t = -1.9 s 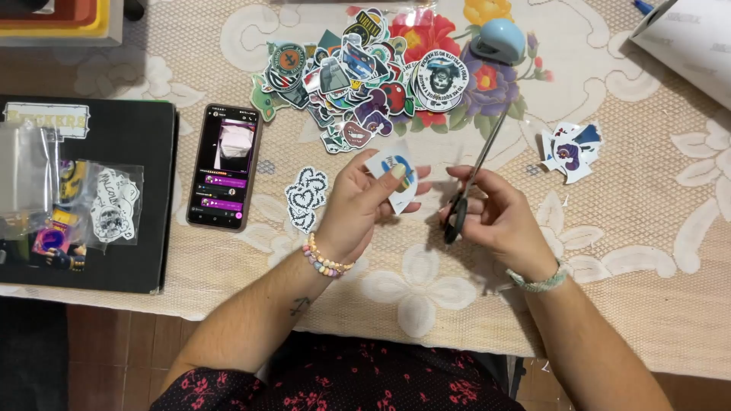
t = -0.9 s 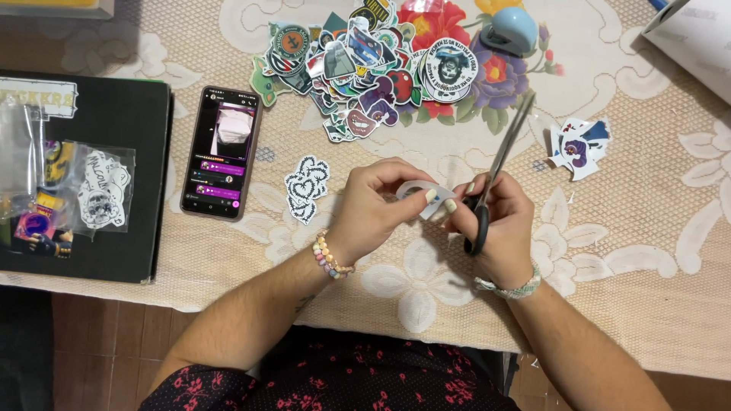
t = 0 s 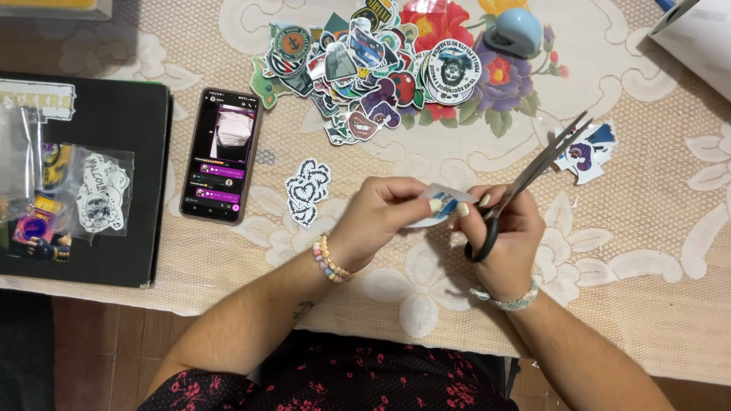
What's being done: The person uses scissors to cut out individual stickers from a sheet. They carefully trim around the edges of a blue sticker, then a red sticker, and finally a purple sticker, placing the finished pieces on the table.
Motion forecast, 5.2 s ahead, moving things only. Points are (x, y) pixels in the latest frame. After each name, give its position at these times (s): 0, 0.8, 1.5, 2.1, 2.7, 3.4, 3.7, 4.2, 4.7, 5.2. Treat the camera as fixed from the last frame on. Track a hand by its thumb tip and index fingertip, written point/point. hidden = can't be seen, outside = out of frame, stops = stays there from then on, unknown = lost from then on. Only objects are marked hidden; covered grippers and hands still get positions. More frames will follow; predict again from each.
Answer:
black-handled scissors: (509, 196) (449, 219) (450, 219) (451, 217) (456, 217) (459, 227) (465, 215) (455, 216) stops
blue and white mate sticker: (441, 204) (430, 194) (431, 194) (432, 194) (437, 201) (434, 208) (445, 194) (434, 200) stops
left hand: (438, 207)/(441, 201) (447, 199)/(439, 210) (447, 198)/(436, 207) (438, 197)/(430, 207) (437, 208)/(427, 217) (430, 211)/(423, 212) (449, 209)/(451, 211) (438, 204)/(438, 203) (440, 206)/(439, 206) (436, 203)/(434, 203)
right hand: (456, 201)/(481, 203) (418, 253)/(435, 249) (421, 251)/(439, 252) (423, 246)/(438, 248) (428, 245)/(442, 247) (430, 255)/(446, 258) (429, 237)/(443, 240) (425, 241)/(439, 242) (429, 243)/(443, 243) (431, 248)/(446, 246)

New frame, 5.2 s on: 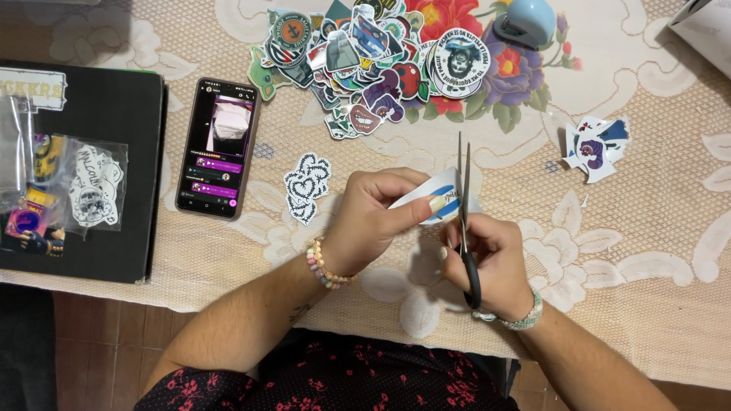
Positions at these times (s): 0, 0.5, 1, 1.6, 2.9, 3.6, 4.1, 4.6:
blue and white mate sticker: (440, 202) (443, 207) (437, 208) (433, 206) (433, 198) (434, 188) stops
right hand: (433, 249)/(449, 247) (433, 247)/(449, 248) (435, 260)/(453, 260) (436, 262)/(451, 264) (437, 259)/(452, 262) (441, 260)/(452, 259) (429, 257)/(443, 256) (426, 249)/(441, 251)

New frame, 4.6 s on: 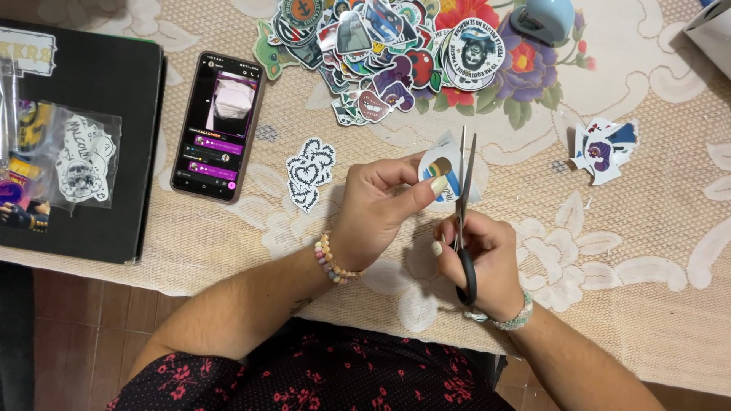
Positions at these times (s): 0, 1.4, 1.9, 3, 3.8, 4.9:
blue and white mate sticker: (442, 177) (441, 195) (440, 195) (449, 204) (439, 214) (443, 194)
left hand: (446, 186)/(439, 198) (443, 185)/(440, 184) (440, 185)/(437, 184) (450, 196)/(447, 190) (441, 209)/(436, 202) (452, 193)/(451, 192)
right hand: (429, 242)/(443, 246) (431, 256)/(446, 254) (434, 254)/(446, 255) (435, 245)/(447, 246) (434, 258)/(448, 260) (433, 237)/(446, 238)

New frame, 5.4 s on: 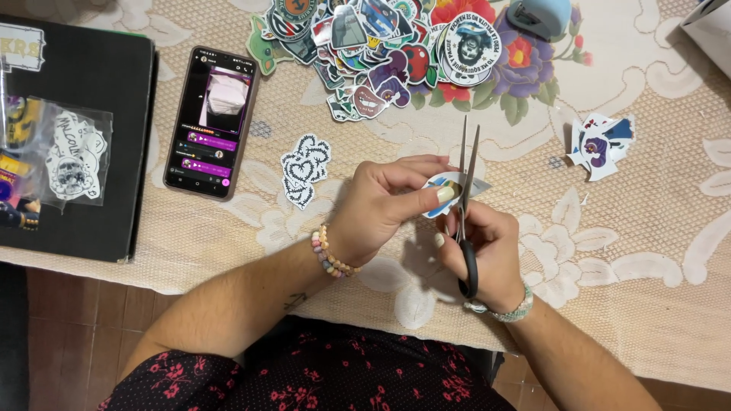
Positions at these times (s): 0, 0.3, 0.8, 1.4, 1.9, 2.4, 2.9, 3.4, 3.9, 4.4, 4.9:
black-handled scissors: (464, 205) (466, 209) (459, 223) (464, 208) (464, 213) (465, 207) (466, 206) (466, 208) (463, 213) (459, 213) (457, 211)
blue and white mate sticker: (443, 193) (443, 194) (426, 197) (432, 180) (432, 185) (439, 179) (439, 183) (437, 179) (433, 175) (431, 171) (427, 168)
left hand: (450, 195)/(448, 195) (449, 198)/(445, 194) (436, 203)/(431, 197) (447, 188)/(448, 175) (445, 199)/(444, 185) (448, 185)/(451, 179) (442, 189)/(443, 184) (440, 180)/(442, 178) (434, 174)/(434, 173) (433, 165)/(435, 164) (432, 163)/(433, 164)
right hand: (430, 234)/(445, 234) (434, 238)/(449, 240) (440, 256)/(452, 256) (435, 240)/(448, 238) (437, 244)/(451, 242) (432, 236)/(447, 236) (435, 235)/(450, 233) (438, 240)/(453, 238) (441, 241)/(451, 241) (435, 243)/(447, 243) (436, 246)/(448, 244)

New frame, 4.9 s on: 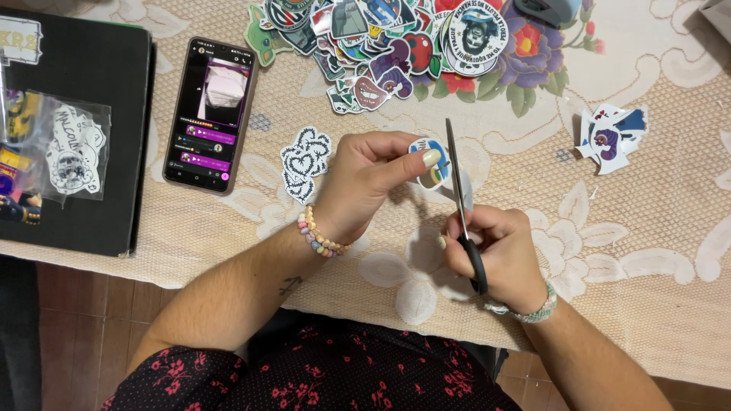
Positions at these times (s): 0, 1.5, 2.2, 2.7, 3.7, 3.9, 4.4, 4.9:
black-handled scissors: (460, 205) (507, 159) (673, 250) outside (616, 162) (620, 164) (623, 161) (634, 165)
blue and white mate sticker: (429, 162) hidden (394, 84) stops
white paper offcut: (456, 190) (439, 165) (587, 226) (634, 228) (708, 230) stops
left hand: (435, 157)/(435, 158) (403, 52)/(392, 23) (290, 120)/(290, 108) (195, 112)/(202, 106) (218, 222)/(203, 189) (217, 220)/(201, 187) (241, 235)/(227, 216) outside
right hand: (438, 242)/(452, 240) (465, 183)/(480, 182) (631, 241)/(643, 232) (710, 200)/(730, 196) (589, 180)/(597, 156) (594, 177)/(598, 157) (592, 171)/(600, 159) (603, 173)/(605, 160)

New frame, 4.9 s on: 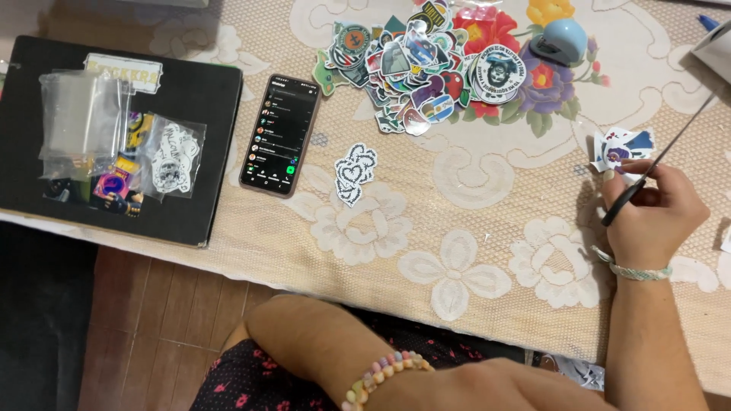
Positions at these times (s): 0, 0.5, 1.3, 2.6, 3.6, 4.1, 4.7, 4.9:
black-handled scissors: (649, 171) (658, 167) (688, 150) (670, 120) (527, 178) (534, 178) (483, 207) (483, 204)
small stack of untrimmed stickers: (623, 152) (625, 148) (631, 149) (472, 202) (472, 202) (472, 202) hidden hidden
red lips sticker: hidden hidden hidden (618, 135) (473, 185) (479, 182) (465, 174) (467, 174)
left hand: outside (565, 182)/(569, 184) (599, 156)/(629, 124) (490, 174)/(491, 147) (481, 170)/(471, 163) (487, 181)/(483, 175) (469, 171)/(466, 179) (473, 175)/(471, 183)
right hand: (621, 179)/(622, 167) (620, 163)/(652, 154) (633, 160)/(652, 154) (625, 144)/(639, 133) (478, 200)/(498, 187) (484, 195)/(505, 189) (447, 236)/(462, 234) (445, 232)/(463, 232)

